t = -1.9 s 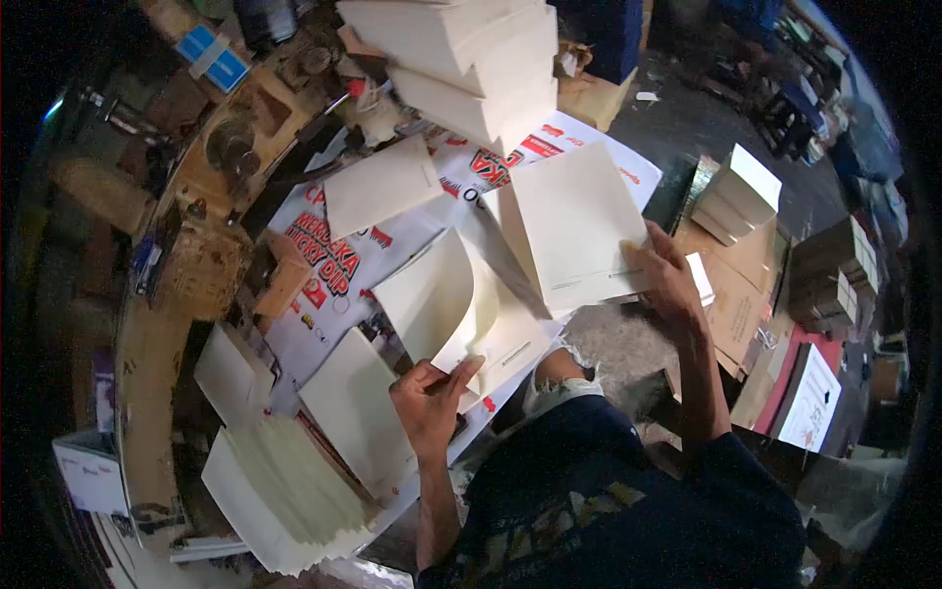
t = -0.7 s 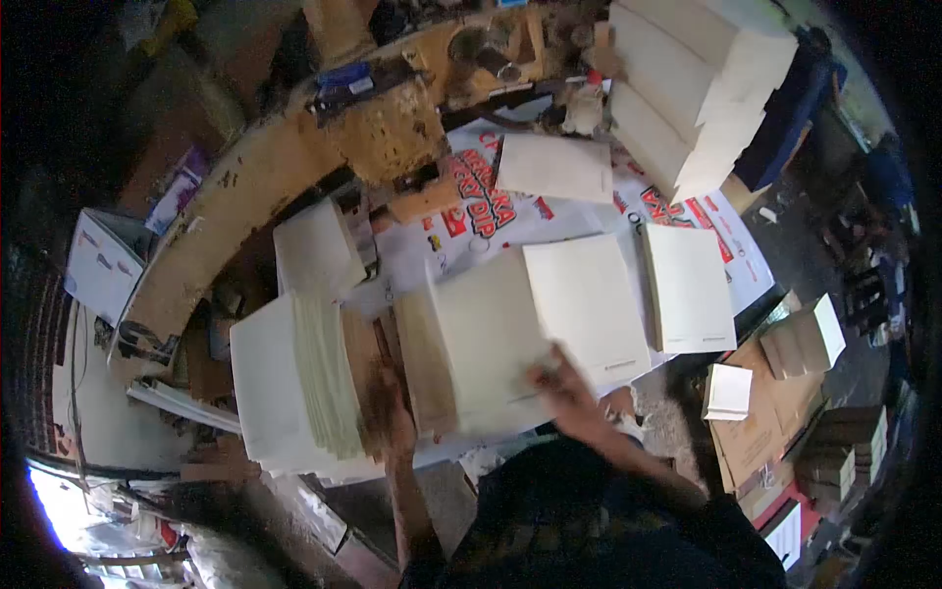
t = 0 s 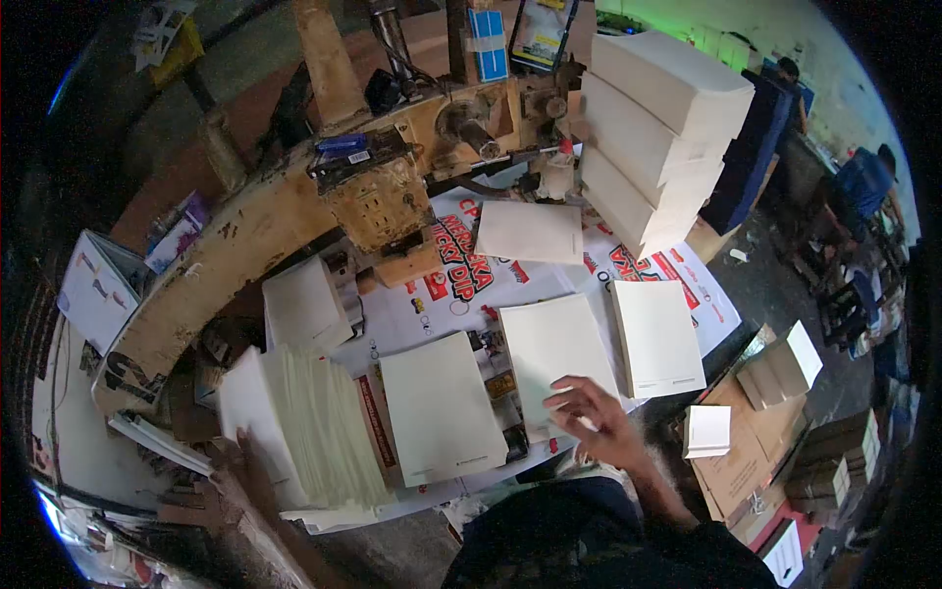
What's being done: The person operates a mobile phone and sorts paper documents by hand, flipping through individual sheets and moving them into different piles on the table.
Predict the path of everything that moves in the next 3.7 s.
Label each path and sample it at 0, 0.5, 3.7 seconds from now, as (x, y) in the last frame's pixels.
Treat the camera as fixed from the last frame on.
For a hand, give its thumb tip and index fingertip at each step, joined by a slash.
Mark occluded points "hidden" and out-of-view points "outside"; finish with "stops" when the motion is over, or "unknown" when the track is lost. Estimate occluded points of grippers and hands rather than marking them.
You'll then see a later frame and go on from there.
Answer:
right hand: (559, 419)/(556, 387) (626, 303)/(634, 255) unknown

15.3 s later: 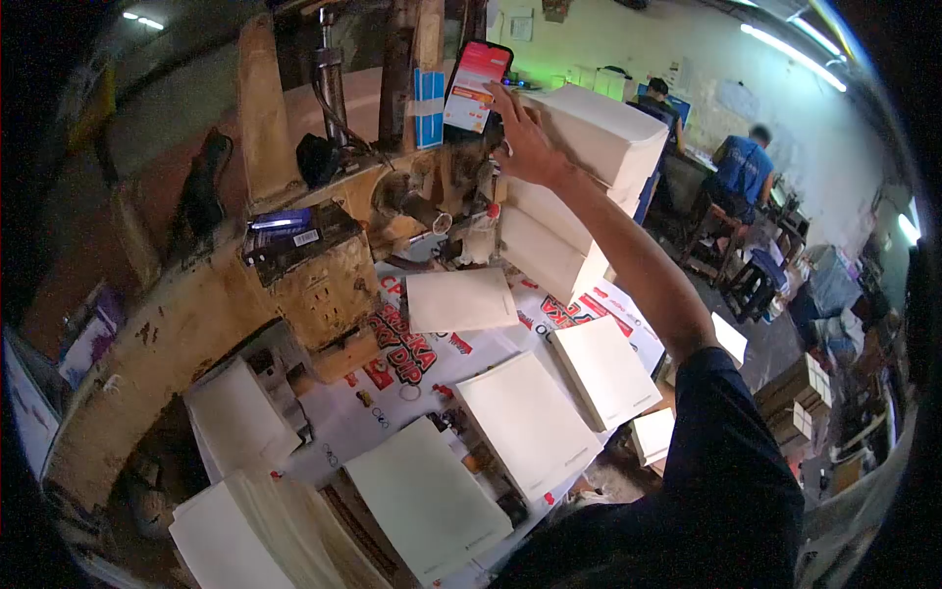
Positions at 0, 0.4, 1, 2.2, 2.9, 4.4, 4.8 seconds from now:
set of cream paper sheets: hidden hidden hidden (605, 369) (627, 359) (419, 498) (448, 491)
left hand: (383, 463)/(340, 434) (382, 463)/(342, 436) (387, 471)/(352, 446) (586, 462)/(572, 440) (543, 456)/(537, 464) (392, 538)/(367, 540) (446, 519)/(386, 499)
right hand: (498, 143)/(492, 81) (493, 140)/(482, 80) (579, 174)/(574, 143) (638, 370)/(646, 358) (665, 360)/(667, 348) (469, 507)/(455, 476) (543, 454)/(507, 446)

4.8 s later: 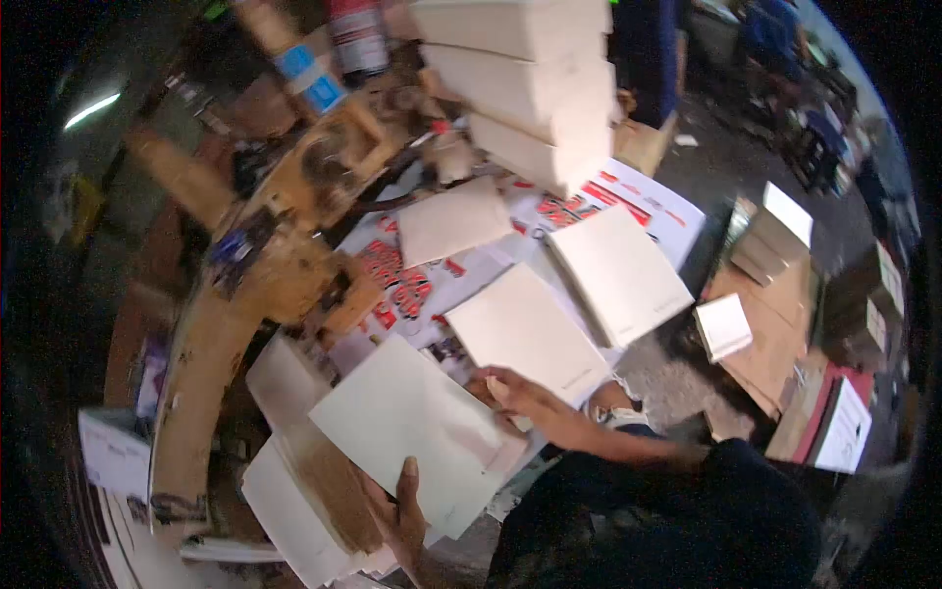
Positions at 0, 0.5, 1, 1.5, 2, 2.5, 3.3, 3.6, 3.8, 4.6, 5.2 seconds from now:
set of cream paper sheets: (414, 431) (747, 213) (729, 223) (654, 275) (631, 273) (524, 342) (409, 449) (261, 500) (280, 502) (291, 507) (291, 507)
set of cream paper sheets: hidden hidden hidden hidden hidden hidden hidden hidden hidden (619, 272) (583, 292)
left hand: (408, 459)/(360, 442) (657, 306)/(651, 289) (638, 289)/(628, 293) (637, 337)/(619, 323) (523, 384)/(516, 386) (463, 472)/(446, 454) (371, 479)/(352, 471) (254, 523)/(237, 521) (258, 514)/(242, 511) (570, 381)/(556, 383) (502, 437)/(474, 418)
right hand: (498, 394)/(479, 380) (780, 250)/(780, 230) (768, 240)/(766, 226) (687, 272)/(678, 257) (673, 271)/(671, 256) (579, 316)/(586, 299) (465, 467)/(444, 428) (521, 402)/(507, 384) (644, 285)/(659, 256) (657, 279)/(672, 258) (636, 312)/(643, 281)

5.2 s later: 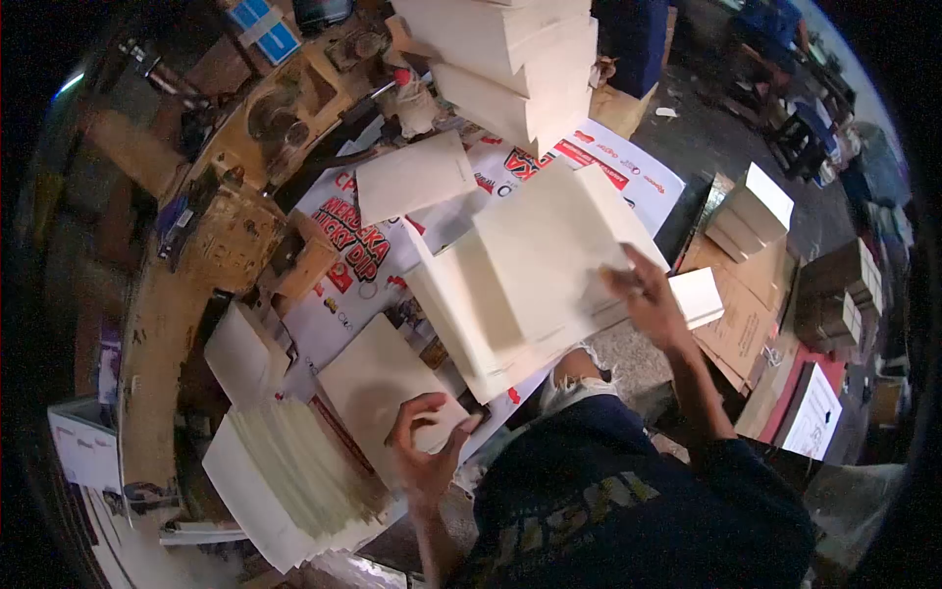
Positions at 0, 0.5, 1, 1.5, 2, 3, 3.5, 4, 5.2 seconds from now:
set of cream paper sheets: (552, 255) (489, 308) (367, 406) (514, 292) (760, 199) (614, 242) (604, 224) (498, 310) (220, 479)
left hand: (462, 412)/(432, 391) (378, 461)/(372, 450) (365, 448)/(332, 437) (495, 324)/(457, 295) (644, 275)/(628, 264) (562, 344)/(539, 327) (488, 345)/(482, 351) (449, 449)/(420, 433) (218, 511)/(213, 506)
right hand: (609, 279)/(618, 247) (539, 312)/(554, 283) (430, 432)/(410, 389) (589, 309)/(567, 295) (790, 238)/(783, 222) (665, 238)/(660, 231) (646, 239)/(645, 216) (557, 320)/(561, 273) (386, 220)/(375, 202)

